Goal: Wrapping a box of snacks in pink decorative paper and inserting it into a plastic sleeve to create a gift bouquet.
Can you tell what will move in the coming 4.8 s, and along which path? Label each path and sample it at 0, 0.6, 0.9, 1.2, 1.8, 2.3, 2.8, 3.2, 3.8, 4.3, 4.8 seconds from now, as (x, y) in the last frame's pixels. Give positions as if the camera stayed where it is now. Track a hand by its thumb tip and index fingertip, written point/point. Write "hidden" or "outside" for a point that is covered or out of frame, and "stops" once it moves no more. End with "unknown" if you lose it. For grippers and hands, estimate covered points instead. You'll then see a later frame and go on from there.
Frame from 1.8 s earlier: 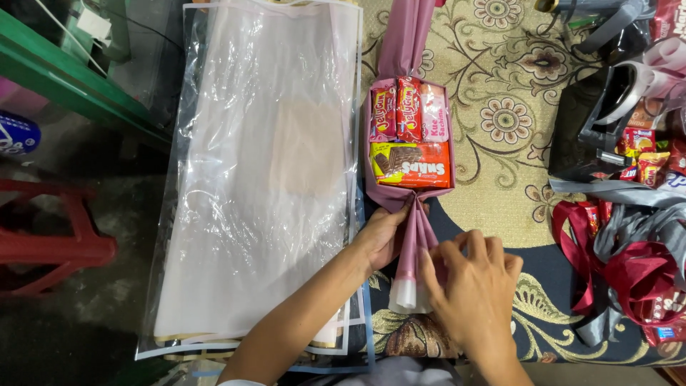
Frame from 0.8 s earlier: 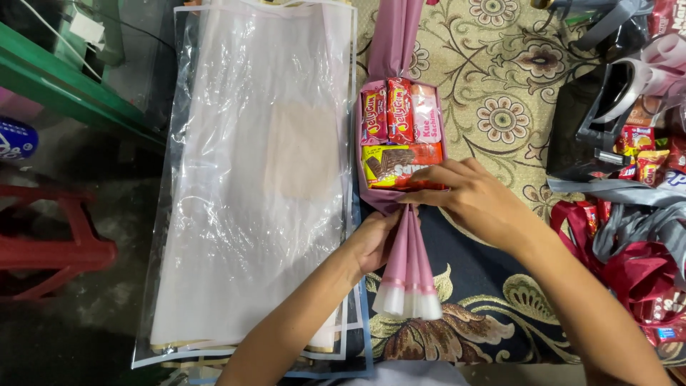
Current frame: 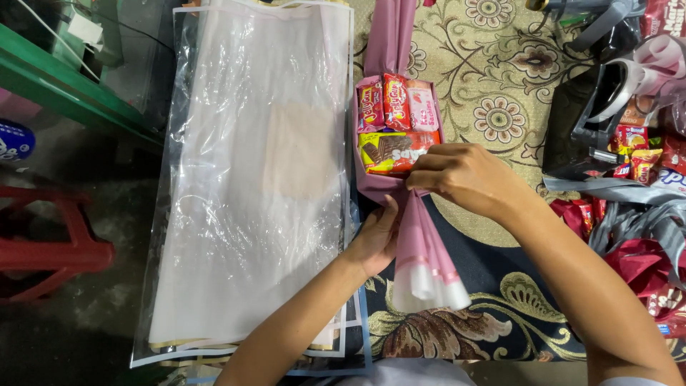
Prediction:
piece of clear tape: hidden hidden hidden hidden hidden (612, 124) (589, 181) (549, 181) (388, 194) hidden hidden
left hand: (393, 191)/(410, 201) (397, 205)/(407, 206) (396, 201)/(405, 201) (399, 203)/(404, 200) (396, 202)/(402, 201) (396, 206)/(404, 207) (402, 204)/(405, 209) (404, 201)/(405, 207) (402, 200)/(403, 202) (399, 205)/(404, 202) (389, 206)/(395, 205)
right hand: (411, 185)/(415, 187) (411, 189)/(419, 192) (409, 193)/(414, 194) (414, 196)/(405, 196) (641, 131)/(631, 130) (622, 116)/(611, 123) (595, 187)/(591, 196) (549, 175)/(542, 180) (383, 186)/(407, 194) (408, 182)/(409, 190) (412, 178)/(410, 189)

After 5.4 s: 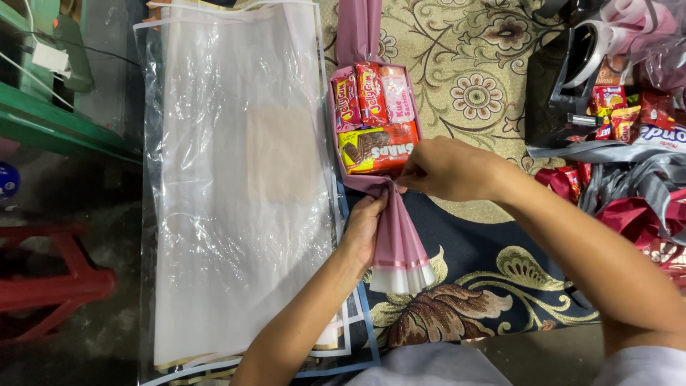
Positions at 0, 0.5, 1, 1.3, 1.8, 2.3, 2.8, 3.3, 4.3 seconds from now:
snack box wrapped in pink paper: (375, 124) (375, 124) (374, 123) (375, 123) (374, 122) (373, 121) (375, 121) (380, 126) (389, 130)
left hand: (390, 188)/(389, 196) (389, 189)/(390, 198) (388, 192)/(393, 197) (387, 191)/(393, 198) (392, 193)/(399, 195) (387, 189)/(392, 190) (396, 191)/(403, 185) (362, 186)/(362, 185) (363, 183)/(349, 154)
right hand: (402, 178)/(414, 191) (397, 191)/(402, 191) (390, 197)/(392, 194) (400, 188)/(403, 190) (398, 197)/(402, 199) (391, 191)/(396, 193) (383, 201)/(389, 198) (402, 200)/(404, 200) (435, 149)/(426, 162)

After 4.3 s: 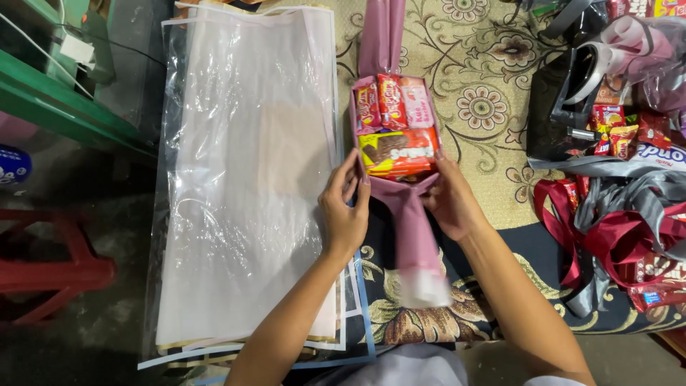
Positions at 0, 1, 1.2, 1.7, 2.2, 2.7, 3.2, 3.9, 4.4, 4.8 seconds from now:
snack box wrapped in pink paper: (396, 131) (433, 119) (468, 107) (502, 100) (472, 114) (408, 143) (409, 146) (419, 136) (427, 131) (424, 137)
clear plastic sheet with white border: (253, 175) (239, 172) (264, 172) (347, 157) (384, 151) (384, 151) (384, 151) (384, 151) (386, 154) (380, 156)
left hand: (368, 178)/(356, 150) (265, 161)/(276, 147) (319, 144)/(315, 132) (421, 157)/(410, 126) (416, 183)/(403, 154) (362, 163)/(363, 139) (375, 170)/(365, 142) (359, 169)/(360, 142) (371, 170)/(371, 148) (382, 193)/(376, 169)
right hand: (438, 152)/(429, 165) (484, 155)/(459, 164) (519, 155)/(499, 139) (547, 149)/(524, 138) (510, 149)/(511, 130) (417, 193)/(426, 151) (434, 152)/(446, 144) (451, 151)/(444, 146) (466, 138)/(450, 142) (462, 149)/(456, 140)

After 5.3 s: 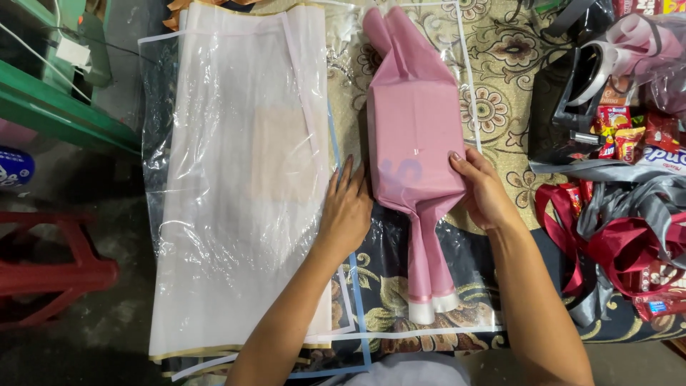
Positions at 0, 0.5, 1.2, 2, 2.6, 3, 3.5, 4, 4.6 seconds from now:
clear plastic sheet with pink border: (239, 184) (239, 184) (239, 184) (239, 184) (239, 184) (239, 184) (238, 184) (256, 185) (253, 185)
left hand: (365, 201)/(369, 177) (364, 199)/(366, 165) (405, 216)/(406, 209) (410, 206)/(406, 206) (409, 202)/(403, 206) (371, 186)/(377, 158) (329, 187)/(308, 147) (339, 177)/(326, 146) (411, 215)/(400, 208)
right hand: (454, 156)/(447, 145) (449, 156)/(446, 145) (427, 221)/(422, 206) (417, 216)/(424, 205) (414, 208)/(410, 198) (417, 209)/(412, 204) (416, 209)/(413, 205) (416, 211)/(412, 207) (420, 216)/(421, 204)

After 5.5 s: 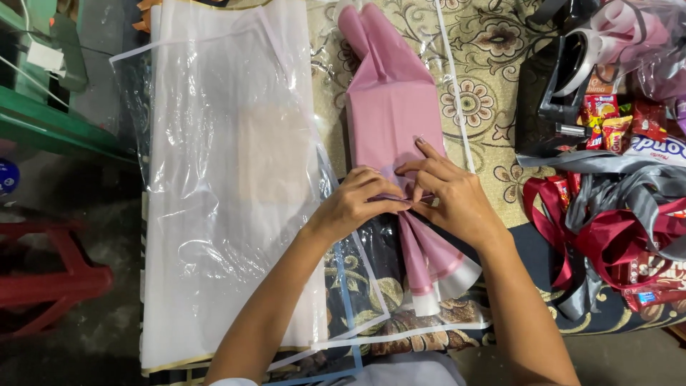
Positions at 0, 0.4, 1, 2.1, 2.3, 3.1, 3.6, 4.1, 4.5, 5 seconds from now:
right hand: (403, 207)/(417, 201) (425, 206)/(434, 198) (387, 276)/(408, 231) (396, 223)/(398, 223) (393, 219)/(396, 220) (405, 211)/(403, 216) (403, 210)/(427, 203) (383, 223)/(398, 217) (398, 229)/(395, 221) (402, 318)/(413, 251)

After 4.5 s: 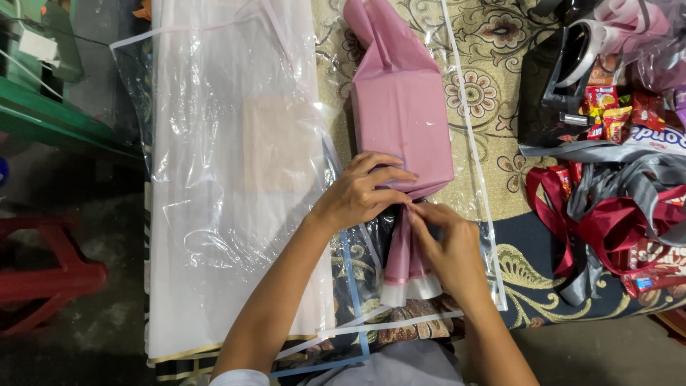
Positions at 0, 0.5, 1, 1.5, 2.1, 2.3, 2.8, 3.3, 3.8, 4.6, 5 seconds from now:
piece of clear tape: hidden hidden hidden (575, 106) (582, 119) (571, 137) (584, 138) (429, 204) (420, 204) (410, 200) (412, 201)
left hand: (406, 198)/(405, 198) (399, 189)/(409, 199) (400, 197)/(412, 200) (408, 199)/(421, 187) (405, 198)/(415, 177) (404, 199)/(416, 178) (405, 199)/(409, 184) (405, 202)/(402, 198) (405, 203)/(404, 200) (405, 198)/(399, 194) (402, 199)/(390, 206)
right hand: (408, 217)/(404, 210) (411, 307)/(422, 240) (541, 175)/(529, 163) (581, 95)/(570, 110) (598, 116)/(582, 124) (577, 137)/(567, 138) (585, 140)/(578, 143) (431, 203)/(422, 203) (430, 204)/(420, 206) (418, 194)/(410, 201) (422, 204)/(411, 204)

